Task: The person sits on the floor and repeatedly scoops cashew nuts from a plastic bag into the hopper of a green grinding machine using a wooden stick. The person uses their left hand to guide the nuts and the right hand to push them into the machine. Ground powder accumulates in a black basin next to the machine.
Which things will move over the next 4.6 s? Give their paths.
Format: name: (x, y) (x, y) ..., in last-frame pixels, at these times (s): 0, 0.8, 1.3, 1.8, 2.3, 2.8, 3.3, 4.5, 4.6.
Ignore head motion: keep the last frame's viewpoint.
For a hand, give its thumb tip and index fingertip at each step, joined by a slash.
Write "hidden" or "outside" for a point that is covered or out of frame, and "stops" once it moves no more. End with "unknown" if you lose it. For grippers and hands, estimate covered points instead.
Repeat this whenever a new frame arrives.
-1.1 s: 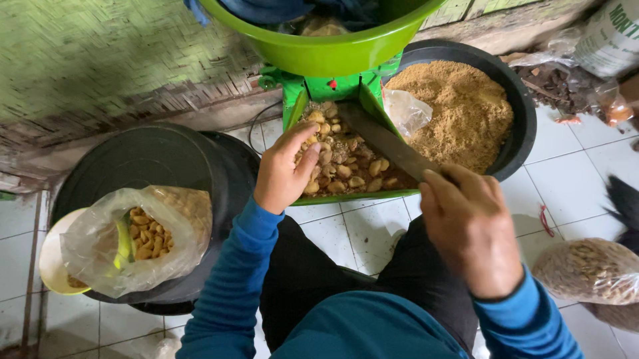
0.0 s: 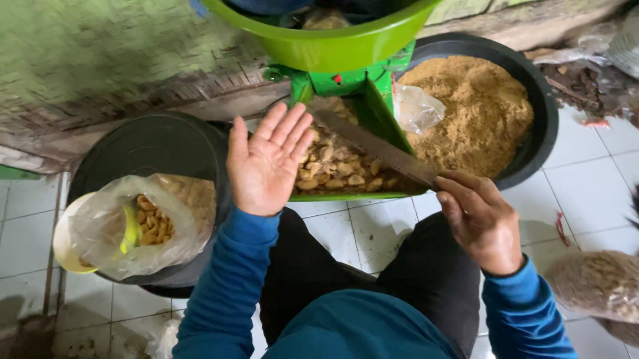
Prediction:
flat wooden stick: (381, 150) (389, 150) (389, 150) (389, 150) (389, 150) (417, 143) (557, 165) (529, 173) (528, 173)
handful of cashew nuts: hidden hidden hidden hidden hidden hidden hidden (83, 222) (125, 177)
left hand: (234, 120)/(283, 104) (269, 87)/(306, 83) (241, 96)/(265, 85) (171, 219)/(165, 205) (169, 221)/(159, 214) (172, 221)/(159, 220) (160, 223)/(145, 218) (109, 197)/(119, 200) (155, 171)/(161, 170)
right hand: (442, 195)/(446, 180) (310, 122)/(303, 107) (316, 135)/(312, 110) unknown

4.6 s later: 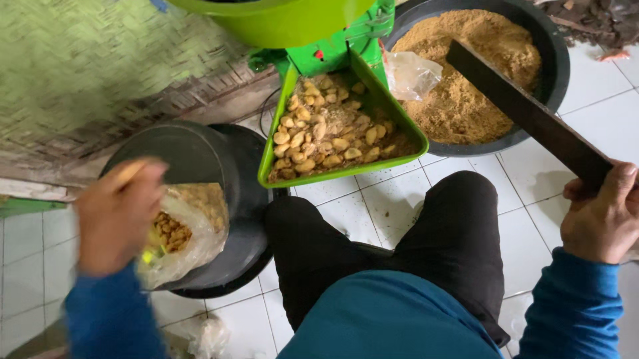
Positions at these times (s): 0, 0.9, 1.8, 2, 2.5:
flat wooden stick: (535, 118) (531, 128) (388, 133) (381, 125) (367, 112)
handful of cashew nuts: (130, 184) (326, 145) hidden hidden hidden
left hand: (156, 174)/(163, 174) (347, 162)/(342, 144) (341, 164)/(333, 134) (337, 161)/(327, 133) (329, 153)/(320, 129)
right hand: (626, 179)/(599, 178) (636, 198)/(632, 190) (413, 189)/(415, 165) (398, 174)/(399, 151) (377, 149)/(377, 133)

